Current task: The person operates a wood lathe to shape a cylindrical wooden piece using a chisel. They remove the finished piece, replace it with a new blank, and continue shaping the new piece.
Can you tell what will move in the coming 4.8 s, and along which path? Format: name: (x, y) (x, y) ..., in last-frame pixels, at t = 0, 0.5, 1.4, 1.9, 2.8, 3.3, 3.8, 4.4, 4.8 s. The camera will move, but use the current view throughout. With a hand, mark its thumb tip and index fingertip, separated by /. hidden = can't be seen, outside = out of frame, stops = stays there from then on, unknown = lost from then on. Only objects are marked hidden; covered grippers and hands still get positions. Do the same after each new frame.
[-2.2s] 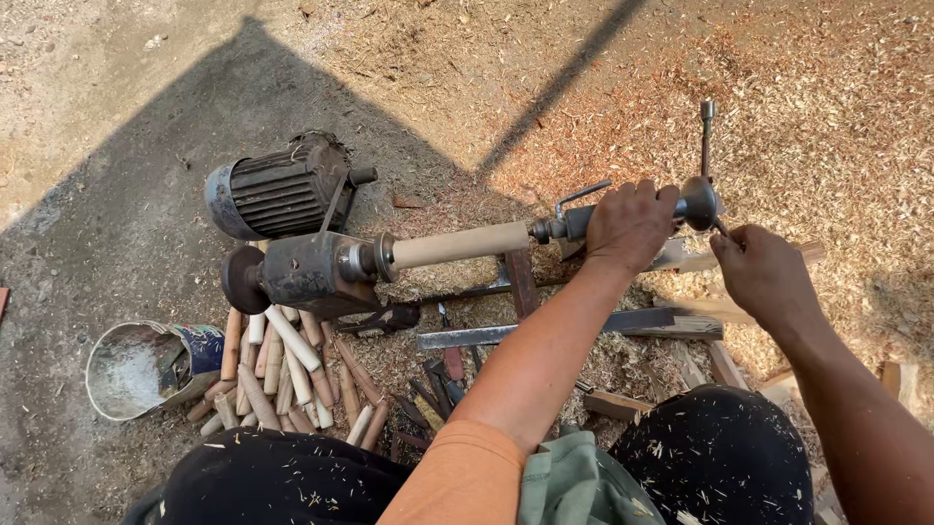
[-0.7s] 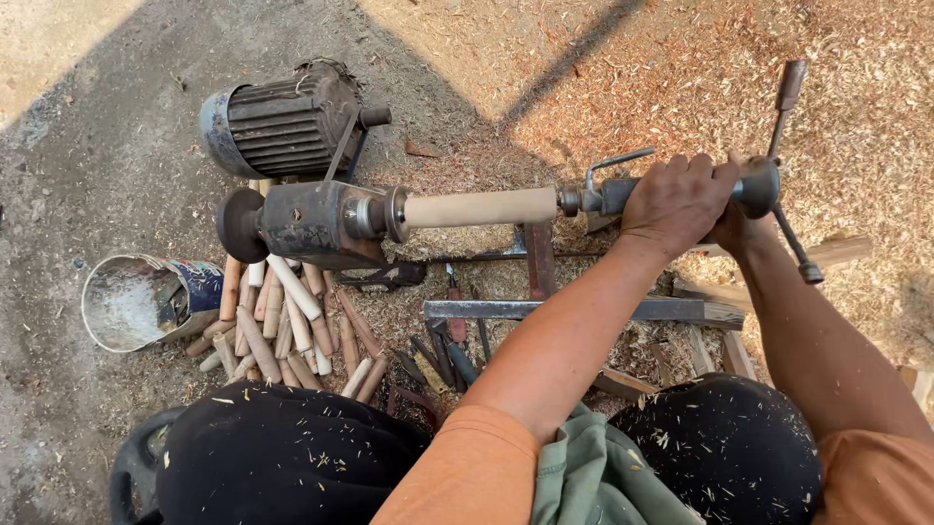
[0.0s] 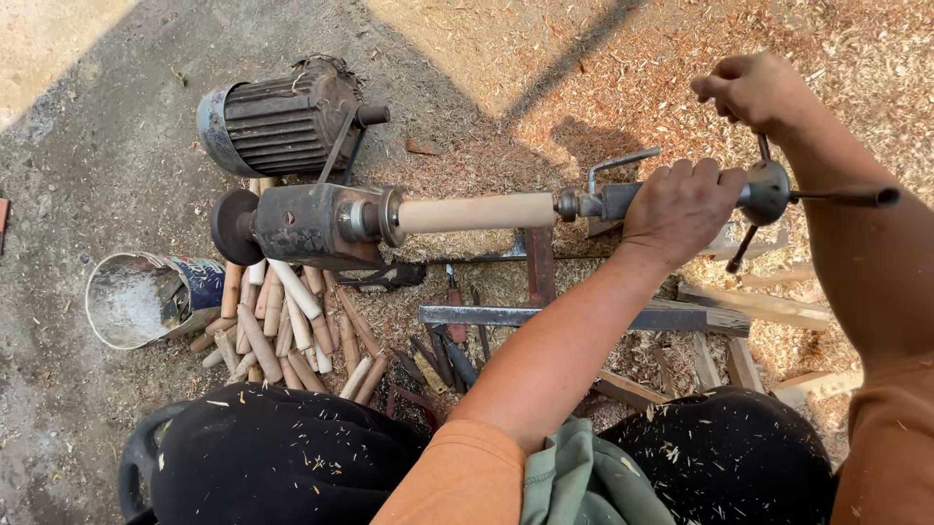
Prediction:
three-spoke metal tailstock handwheel: (766, 193) (777, 200) (783, 189) (780, 185) (775, 168) (789, 181) (815, 193) stops
long metal tool rest: (555, 316) (555, 316) (555, 316) (555, 316) (555, 316) (555, 316) (577, 305) (571, 229) (571, 227)
bent metal tool rest locking lever: hidden hidden hidden hidden hidden hidden (581, 418) (536, 336) (530, 330)
left hand: (718, 183)/(725, 175) (727, 195)/(732, 186) (734, 180)/(739, 172) (734, 182)/(735, 173) (726, 187)/(731, 177) (733, 184)/(746, 164) (578, 347)/(561, 354) (560, 257)/(547, 255) (560, 258)/(548, 261)
right hand: (701, 84)/(715, 101) (825, 235)/(796, 255) (800, 205)/(784, 241) (736, 66)/(743, 74) (806, 52)/(814, 70) (751, 170)/(720, 195) (606, 397)/(650, 396) (576, 303)/(584, 298) (583, 305)/(589, 304)

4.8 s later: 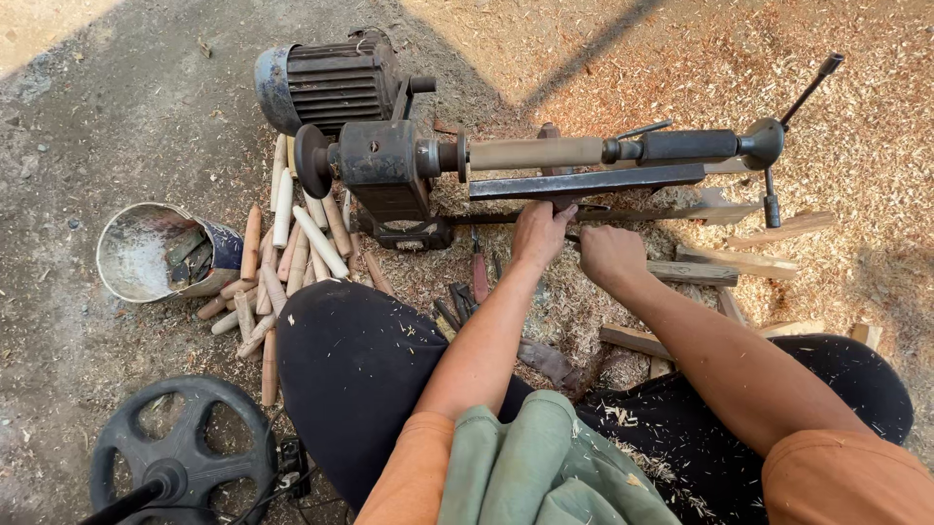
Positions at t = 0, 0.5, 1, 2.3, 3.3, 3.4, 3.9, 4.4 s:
dark-handled flat chisel: (463, 302) (463, 302) (463, 302) (470, 303) (566, 245) (569, 240) (580, 229) (551, 232)
left hand: (575, 209)/(560, 217) (575, 205)/(558, 210) (577, 207)/(557, 215) (470, 193)/(460, 190) (555, 201)/(576, 221) (555, 201)/(577, 221) (565, 203)/(576, 222) (539, 204)/(549, 224)
right hand: (591, 252)/(595, 253) (578, 247)/(596, 248) (576, 251)/(595, 247) (467, 289)/(488, 283) (571, 219)/(554, 252) (572, 218)/(553, 252) (584, 209)/(569, 238) (559, 207)/(544, 242)

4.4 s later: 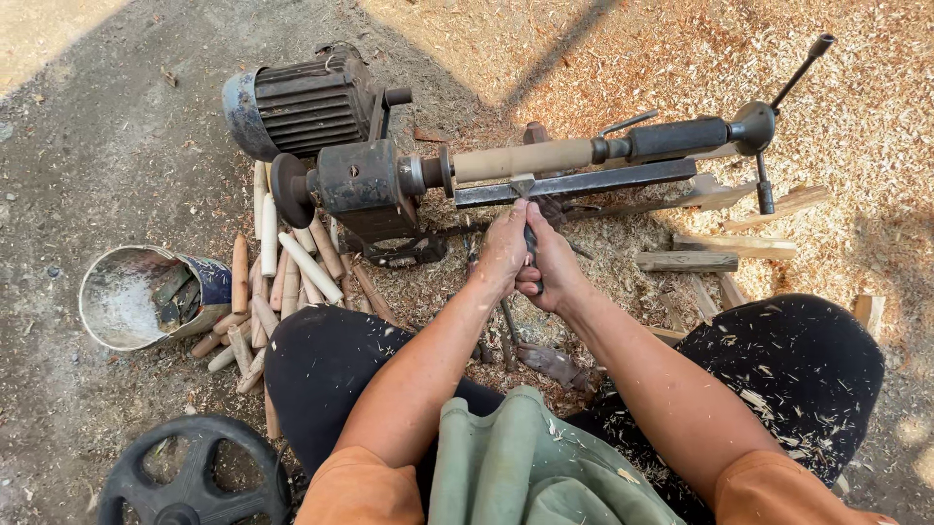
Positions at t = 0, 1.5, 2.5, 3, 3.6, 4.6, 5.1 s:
dark-handled flat chisel: (528, 232) (515, 237) (558, 230) (547, 237) (556, 232) stops
left hand: (516, 202)/(528, 222) (501, 206)/(519, 223) (533, 201)/(551, 221) (519, 206)/(534, 221) (527, 204)/(544, 219) stops
right hand: (536, 205)/(524, 241) (519, 209)/(514, 246) (551, 204)/(545, 237) (540, 207)/(530, 236) (547, 204)/(539, 236) (556, 203)/(549, 233) (552, 203)/(548, 240)

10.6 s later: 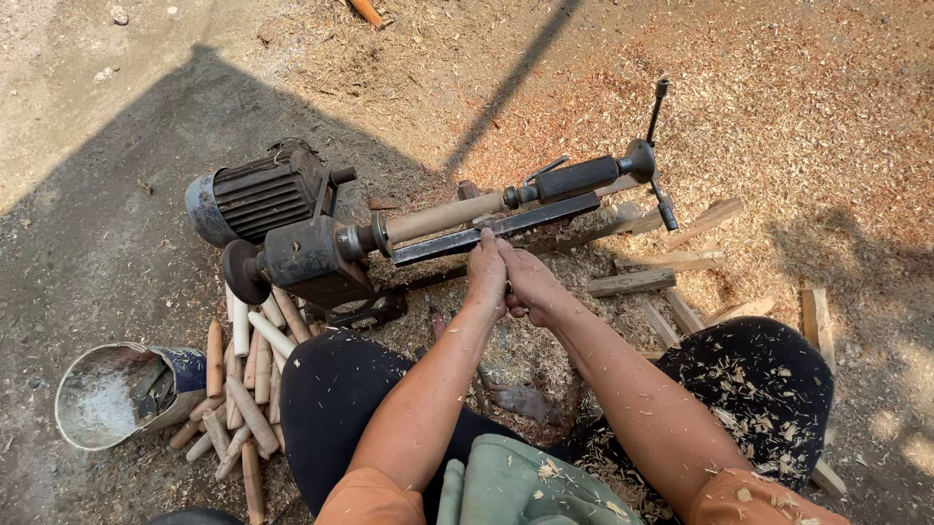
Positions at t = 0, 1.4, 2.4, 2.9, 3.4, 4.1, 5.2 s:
dark-handled flat chisel: (501, 262) (518, 261) (504, 263) (505, 266) (516, 261) (493, 266) (445, 275)
left hand: (482, 231)/(506, 247) (498, 226)/(524, 245) (485, 228)/(512, 248) (489, 231)/(515, 250) (499, 228)/(524, 246) (480, 233)/(504, 255) (447, 247)/(463, 271)
right hand: (502, 240)/(489, 264) (517, 233)/(510, 263) (504, 241)/(493, 268) (509, 245)/(499, 269) (516, 236)/(511, 266) (494, 246)/(486, 273) (446, 262)/(432, 275)

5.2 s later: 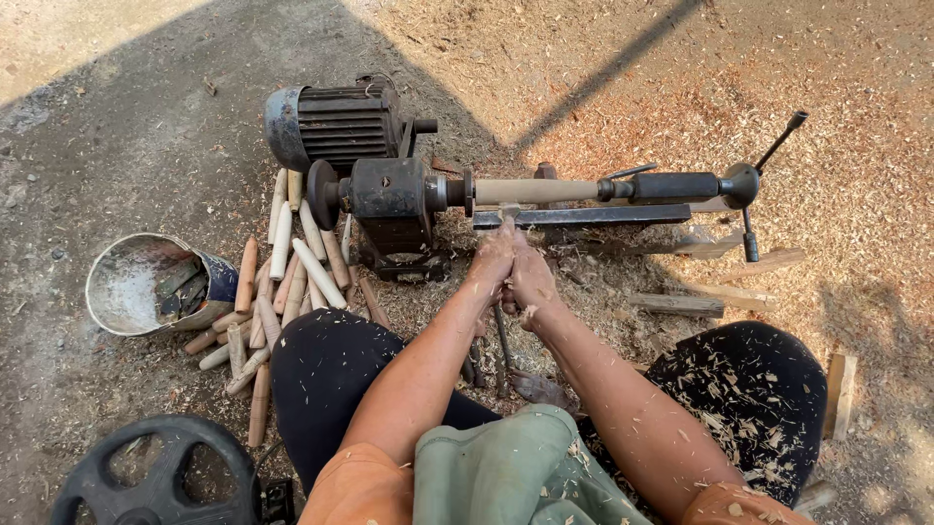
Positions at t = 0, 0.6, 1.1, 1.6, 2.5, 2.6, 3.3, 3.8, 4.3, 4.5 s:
dark-handled flat chisel: (508, 252) (495, 256) (491, 254) (491, 251) (488, 255) (489, 260) (488, 258) (503, 257) (526, 256) (539, 259)
left hand: (514, 226)/(522, 254) (493, 219)/(510, 249) (490, 217)/(501, 228) (494, 219)/(506, 239) (498, 226)/(506, 236) (491, 221)/(504, 242) (488, 223)/(503, 242) (506, 225)/(516, 250) (527, 219)/(539, 250) (535, 225)/(547, 258)
right hand: (520, 238)/(499, 248) (501, 241)/(486, 255) (500, 234)/(483, 254) (500, 236)/(483, 253) (497, 241)/(479, 258) (496, 236)/(479, 258) (496, 237)/(477, 261) (513, 242)/(495, 258) (535, 244)/(516, 261) (550, 251)/(530, 258)

